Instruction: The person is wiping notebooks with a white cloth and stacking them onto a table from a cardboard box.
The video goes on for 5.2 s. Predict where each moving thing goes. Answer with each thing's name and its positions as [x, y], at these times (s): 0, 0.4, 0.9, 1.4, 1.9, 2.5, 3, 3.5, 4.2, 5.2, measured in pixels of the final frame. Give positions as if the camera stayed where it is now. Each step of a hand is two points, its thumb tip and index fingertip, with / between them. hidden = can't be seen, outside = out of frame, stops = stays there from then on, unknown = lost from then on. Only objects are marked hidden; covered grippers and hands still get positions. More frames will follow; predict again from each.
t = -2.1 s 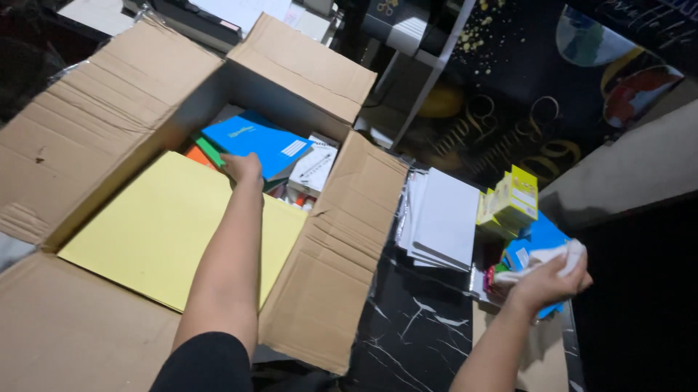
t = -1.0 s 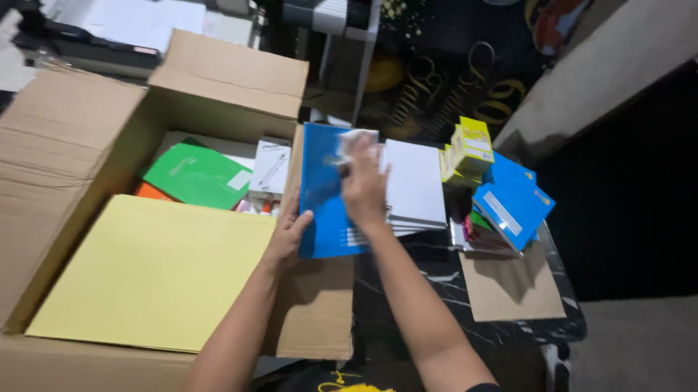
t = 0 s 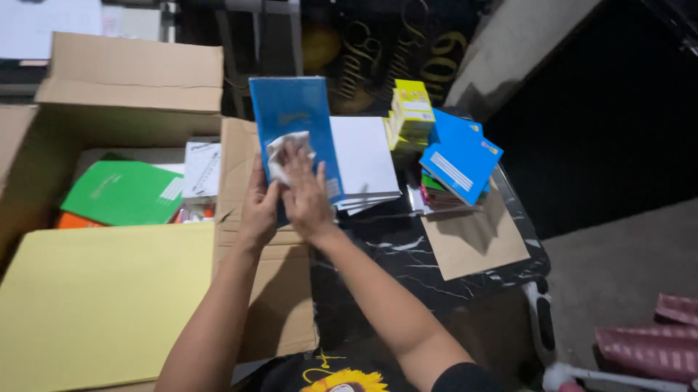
white cloth: [286, 155] [312, 148] [369, 173] [305, 169] [343, 116] [365, 229] [384, 173] [366, 181] [455, 254] [421, 230]
blue notebook with gold lettering: [296, 142] [313, 143] [322, 152] [342, 166] [327, 186] [365, 167] [361, 170] [378, 178] [428, 269] [385, 260]
left hand: [280, 183]/[263, 152] [299, 183]/[285, 152] [290, 182]/[277, 149] [287, 180]/[319, 153] [292, 187]/[323, 183] [344, 191]/[341, 160] [346, 202]/[340, 179] [350, 214]/[350, 201] [378, 264]/[379, 261] [168, 186]/[148, 180]
right hand: [292, 176]/[298, 144] [308, 174]/[312, 140] [375, 142]/[355, 144] [307, 203]/[309, 183] [334, 147]/[347, 123] [357, 179]/[351, 173] [372, 187]/[378, 177] [357, 197]/[373, 172] [446, 263]/[440, 251] [413, 241]/[419, 236]

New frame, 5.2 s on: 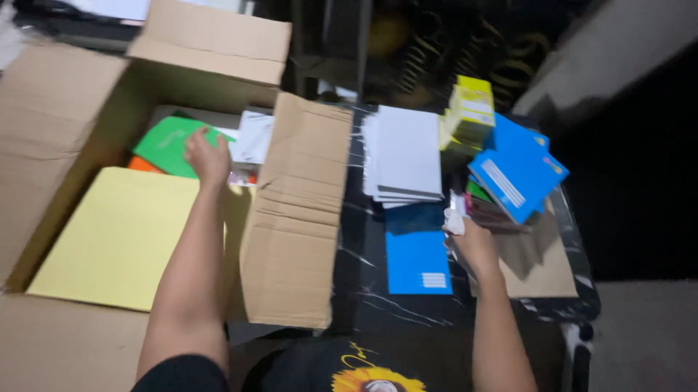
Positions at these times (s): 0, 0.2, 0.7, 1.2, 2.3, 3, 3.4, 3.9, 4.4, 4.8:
white cloth: [454, 221] [403, 196] [343, 176] [368, 151] [323, 150] [367, 130] [366, 177] [354, 163] [369, 130] [367, 169]
green notebook: [177, 146] [188, 146] [191, 137] [206, 92] [363, 180] [346, 173] [351, 161] [343, 163] [355, 174] [321, 131]
left hand: [221, 139]/[206, 132] [186, 143]/[156, 147] [191, 148]/[180, 150] [235, 146]/[228, 131] [321, 199]/[325, 184] [322, 185]/[317, 156] [325, 179]/[316, 150] [323, 178]/[318, 153] [333, 179]/[327, 153] [305, 157]/[304, 137]
right hand: [443, 231]/[450, 228] [395, 202]/[403, 196] [338, 182]/[343, 176] [387, 146]/[364, 139] [316, 176]/[320, 146] [358, 153]/[367, 124] [344, 169]/[346, 156] [346, 171]/[340, 149] [357, 131]/[369, 107] [379, 156]/[375, 145]

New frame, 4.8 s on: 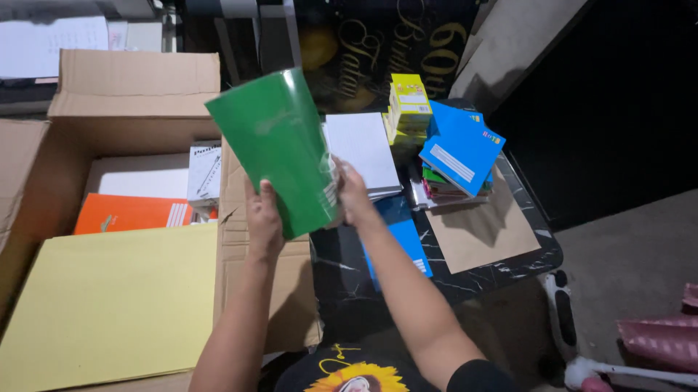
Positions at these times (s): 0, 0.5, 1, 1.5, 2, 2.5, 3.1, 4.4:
white cloth: [333, 180] [278, 253] [319, 144] [342, 160] [394, 204] [434, 237] [416, 215] [439, 230]
blue notebook with gold lettering: [399, 237] [399, 237] [399, 237] [399, 237] [399, 237] [399, 237] [399, 237] [433, 209]
green notebook: [278, 152] [337, 187] [326, 211] [319, 194] [363, 157] [406, 263] [384, 257] [396, 245]
left hand: [267, 182]/[262, 161] [293, 185]/[310, 186] [298, 197]/[304, 178] [299, 190]/[301, 166] [350, 187]/[360, 164] [205, 174]/[213, 172] [140, 201]/[115, 209] [380, 241]/[355, 232]
right hand: [341, 164]/[335, 155] [287, 241]/[279, 226] [313, 168]/[311, 154] [349, 153]/[341, 143] [364, 181]/[358, 185] [417, 238]/[414, 235] [404, 217]/[414, 213] [432, 228]/[436, 222]

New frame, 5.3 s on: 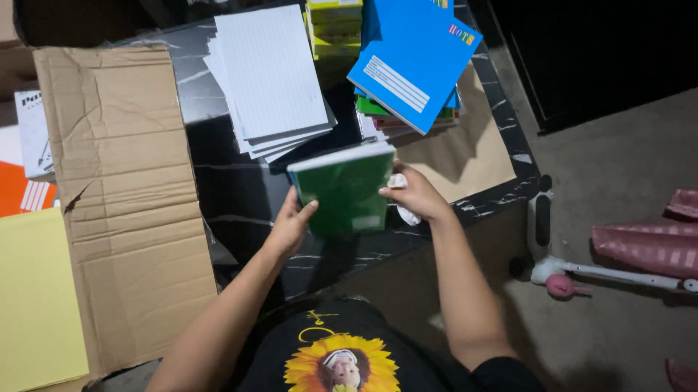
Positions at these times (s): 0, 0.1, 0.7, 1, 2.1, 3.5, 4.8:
white cloth: [402, 196] [402, 186] [381, 191] [389, 215] [333, 188] [40, 170] [16, 142]
blue notebook with gold lettering: [340, 156] [344, 169] [313, 140] [325, 143] [385, 173] stops
green notebook: [344, 194] [347, 191] [337, 191] [336, 200] [385, 181] stops
orange notebook: [20, 191] [20, 191] [20, 191] [20, 191] [20, 191] [32, 179] [16, 154]
left hand: [314, 204]/[313, 184] [314, 204]/[312, 182] [311, 199]/[299, 195] [309, 208]/[307, 195] [269, 168]/[271, 153] outside/[7, 222] [2, 196]/[9, 208]
right hand: [380, 194]/[380, 174] [385, 191]/[384, 170] [365, 196]/[366, 188] [374, 225]/[362, 204] [337, 196]/[324, 180] [21, 190]/[43, 180] [19, 168]/[22, 159]

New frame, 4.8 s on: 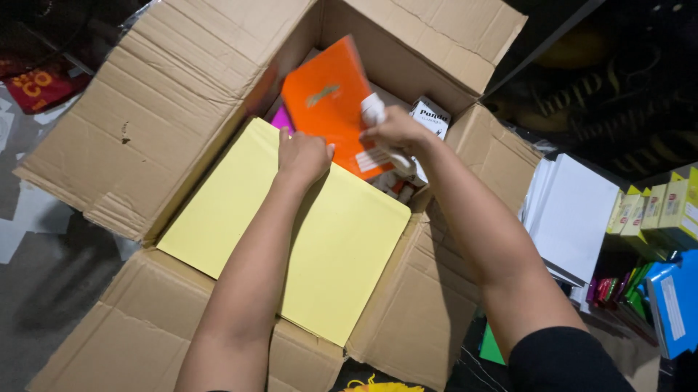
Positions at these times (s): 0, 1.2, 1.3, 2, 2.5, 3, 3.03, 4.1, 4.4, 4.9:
white cloth: [380, 122] [532, 203] [525, 206] [532, 260] [559, 294] [555, 296] [557, 297] [523, 248] [557, 247] [549, 229]
orange notebook: [333, 107] [532, 133] [518, 144] [497, 210] [531, 235] [521, 239] [522, 239] [511, 248] [521, 254] [518, 243]
bunch of purple, red and brown notebooks: [284, 120] [446, 102] [446, 121] [445, 187] [453, 192] [419, 177] [417, 175] [372, 154] stops
left hand: [334, 146]/[320, 151] [441, 153]/[432, 92] [445, 159]/[436, 108] [457, 191]/[452, 168] [445, 183]/[445, 173] [409, 182]/[395, 168] [405, 180]/[391, 165] [482, 251]/[484, 241] [501, 258]/[507, 234] [495, 244]/[499, 221]
right hand: [364, 139]/[366, 131] [513, 184]/[523, 171] [506, 193]/[514, 175] [524, 242]/[521, 229] [558, 272]/[552, 253] [554, 276]/[548, 260] [555, 277]/[549, 260] [526, 267]/[537, 241] [531, 270]/[554, 243] [544, 257]/[553, 241]

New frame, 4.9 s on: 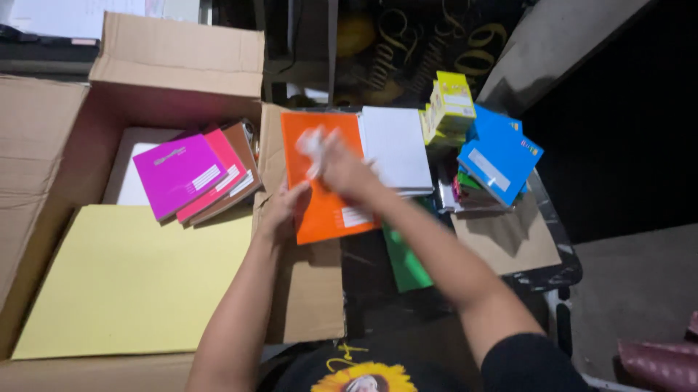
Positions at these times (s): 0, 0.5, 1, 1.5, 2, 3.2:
white cloth: [314, 150] [335, 124] [308, 167] [364, 168] [329, 125] [468, 247]
orange notebook: [328, 176] [325, 168] [309, 135] [325, 156] [324, 177] [426, 248]
left hand: [306, 186]/[305, 169] [299, 169]/[305, 164] [294, 158]/[300, 147] [303, 157]/[304, 146] [318, 179]/[323, 167] [403, 250]/[398, 238]
right hand: [328, 172]/[323, 157] [324, 145]/[317, 130] [309, 178]/[320, 148] [357, 154]/[350, 160] [319, 155]/[309, 141] [453, 252]/[452, 247]

